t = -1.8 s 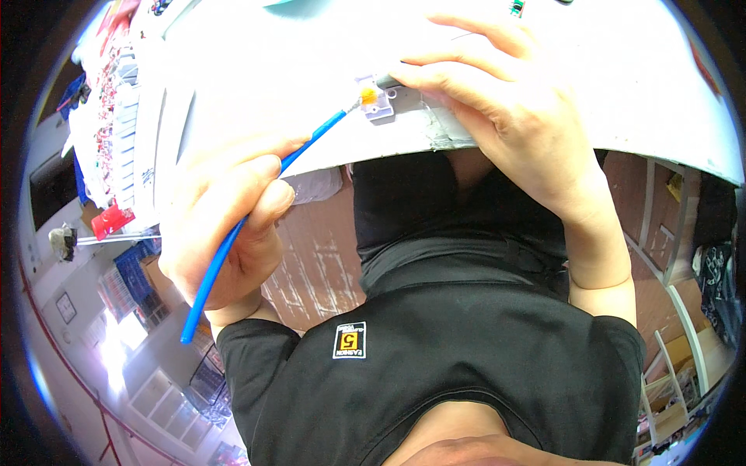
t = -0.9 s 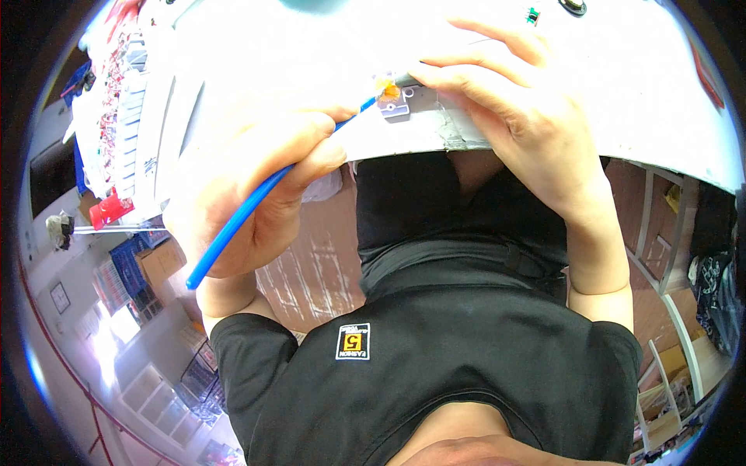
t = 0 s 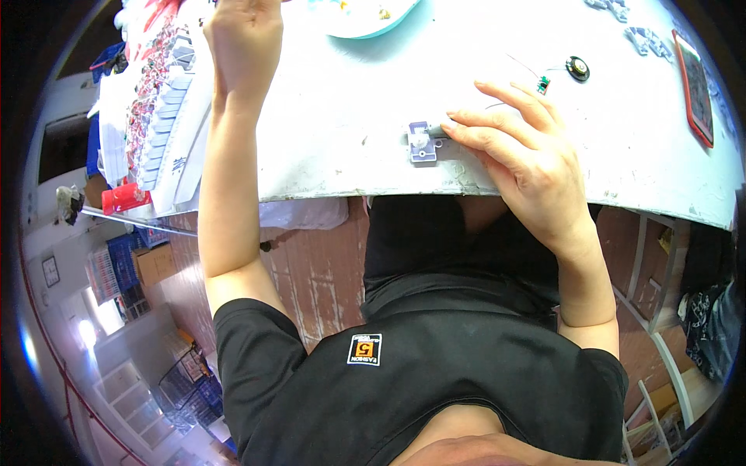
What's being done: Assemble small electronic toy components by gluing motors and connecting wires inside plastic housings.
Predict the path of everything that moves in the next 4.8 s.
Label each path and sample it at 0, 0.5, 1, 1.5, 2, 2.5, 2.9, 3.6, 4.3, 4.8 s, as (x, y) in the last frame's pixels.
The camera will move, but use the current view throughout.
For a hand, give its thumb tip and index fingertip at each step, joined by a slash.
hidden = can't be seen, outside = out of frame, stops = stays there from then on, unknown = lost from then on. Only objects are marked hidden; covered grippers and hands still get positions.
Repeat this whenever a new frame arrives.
blue-handled glue brush: (184, 36) (249, 74) (385, 210) (329, 143) (328, 127) (316, 147) (319, 89) (325, 32) stops
left hand: outside (154, 97)/(176, 70) (406, 219)/(370, 197) (293, 141)/(290, 128) (330, 133)/(329, 105) (309, 152)/(307, 125) (248, 32)/(252, 9) (272, 146)/(265, 132) (275, 133)/(264, 117) (272, 140)/(262, 124)
right hand: (475, 148)/(460, 128) (474, 146)/(454, 127) (482, 150)/(457, 126) (480, 144)/(457, 126) (483, 149)/(456, 125) (483, 143)/(460, 121) (482, 145)/(460, 123) (540, 121)/(531, 95) outside outside

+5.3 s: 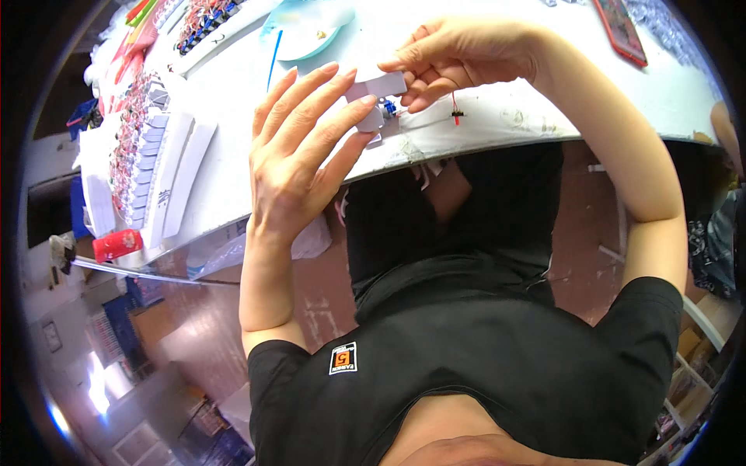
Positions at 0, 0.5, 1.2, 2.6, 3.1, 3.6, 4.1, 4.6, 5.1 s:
plastic housing with motor, wires and speaker: (374, 120) (360, 135) (340, 138) (353, 144) (375, 133) (380, 132) (390, 126) (396, 121) (391, 125)
lavender plastic housing cover: (378, 86) (341, 133) (321, 139) (342, 139) (360, 130) (370, 125) stops
left hand: (361, 133)/(369, 99) (345, 164)/(320, 134) (322, 162)/(305, 134) (349, 175)/(333, 143) (356, 166)/(349, 139) (370, 158)/(359, 132) (377, 156)/(370, 131) stops
right hand: (387, 64)/(395, 81) (401, 85)/(398, 76) (422, 134)/(422, 124) (366, 89)/(373, 79) (416, 110)/(409, 106) (419, 116)/(416, 102) (427, 106)/(417, 98) (433, 111)/(415, 105) (425, 112)/(418, 102)

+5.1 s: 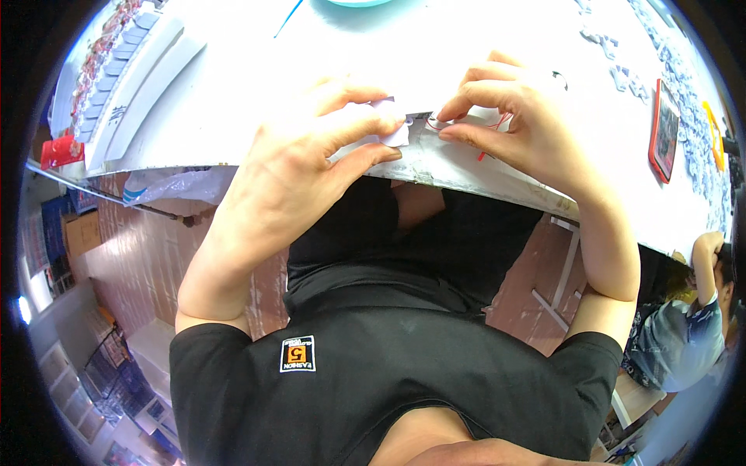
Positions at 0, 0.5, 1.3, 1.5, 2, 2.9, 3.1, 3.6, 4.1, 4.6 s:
plastic housing with motor, wires and speaker: (406, 125) (399, 125) (366, 134) (358, 132) (363, 121) (349, 119) (346, 121) (350, 123) (379, 126) (394, 153)
lavender plastic housing cover: (394, 119) (386, 122) (358, 124) (352, 121) (352, 113) (342, 104) (340, 104) (343, 111) (367, 120) (390, 136)
left hand: (378, 154)/(386, 125) (374, 163)/(382, 128) (324, 140)/(329, 114) (321, 131)/(324, 102) (317, 122)/(330, 94) (313, 122)/(313, 82) (312, 117)/(310, 80) (321, 135)/(325, 106) (352, 166)/(353, 118) (365, 165)/(373, 135)
right hand: (452, 131)/(450, 116) (453, 122)/(426, 113) (430, 130)/(417, 118) (410, 136)/(400, 124) (409, 145)/(402, 130) (402, 122)/(403, 106) (394, 116)/(397, 101) (394, 97)/(399, 80) (424, 127)/(410, 106) (417, 169)/(419, 131)

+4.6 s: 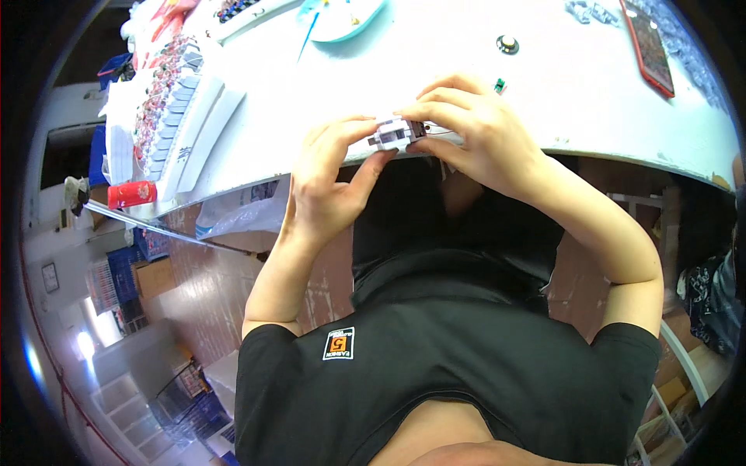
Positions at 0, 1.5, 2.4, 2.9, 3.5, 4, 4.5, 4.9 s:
plastic housing with motor, wires and speaker: (397, 136) (115, 81) hidden hidden (152, 50) (159, 53) (166, 55) (172, 52)
lavender plastic housing cover: (390, 125) (106, 81) hidden hidden (136, 64) (139, 66) (143, 66) (149, 63)
left hand: (381, 154)/(376, 126) (104, 114)/(90, 106) unknown
right hand: (420, 145)/(408, 114) (140, 98)/(134, 67) (213, 71)/(207, 56) (211, 76)/(211, 63) (208, 62)/(198, 53) (214, 64)/(211, 51) (213, 65)/(216, 51) (218, 58)/(223, 44)

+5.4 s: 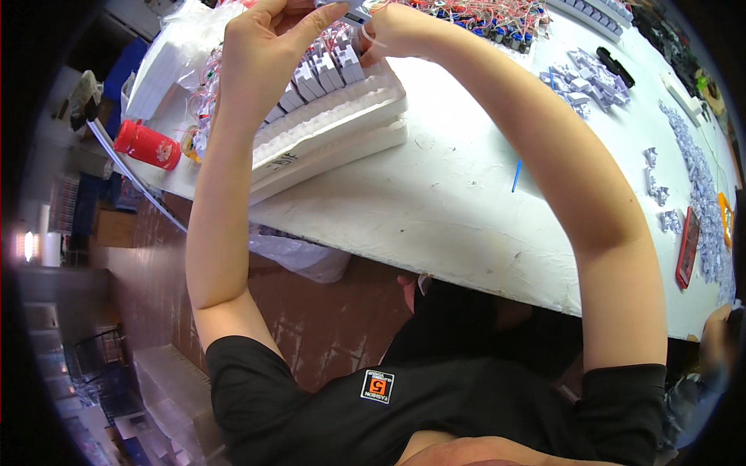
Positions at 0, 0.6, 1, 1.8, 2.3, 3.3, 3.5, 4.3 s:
plastic housing with motor, wires and speaker: (354, 14) (326, 17) outside (361, 42) outside (344, 72) (362, 101) (362, 90)
lavender plastic housing cover: (346, 5) (318, 4) outside (364, 31) outside (339, 59) (360, 88) (358, 77)
left hand: (331, 11)/outside (297, 22)/(291, 7) outside (369, 44)/(360, 28) outside (340, 79)/(337, 48) (351, 106)/(351, 74) (355, 96)/(347, 71)
right hand: (367, 62)/(367, 52) (356, 72)/(358, 59) (371, 23)/(355, 19) outside (327, 15)/(324, 41) (386, 11)/(367, 3) (346, 28)/(367, 16) (375, 34)/(385, 37)

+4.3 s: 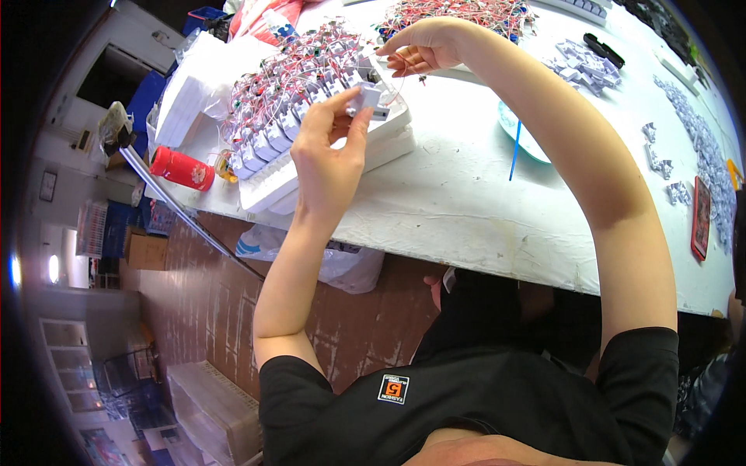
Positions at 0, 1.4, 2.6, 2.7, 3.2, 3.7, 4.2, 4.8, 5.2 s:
plastic housing with motor, wires and speaker: (373, 107) (363, 38) (362, 65) (348, 70) (352, 68) hidden hidden hidden hidden
lavender plastic housing cover: (366, 97) (356, 31) (365, 56) (353, 61) (363, 59) hidden hidden hidden hidden
left hand: (365, 113)/(356, 93) (363, 36)/(355, 22) (368, 65)/(350, 53) (363, 68)/(346, 55) (374, 68)/(355, 57) (377, 68)/(359, 56) (379, 65)/(368, 67) (360, 72)/(345, 71) (353, 75)/(340, 77)
right hand: (377, 56)/(387, 57) (357, 43)/(351, 45) (377, 60)/(368, 63) (360, 64)/(352, 68) (338, 53)/(333, 56) (335, 44)/(332, 42) (391, 43)/(390, 34) (526, 352)/(526, 345) (526, 341)/(523, 336)

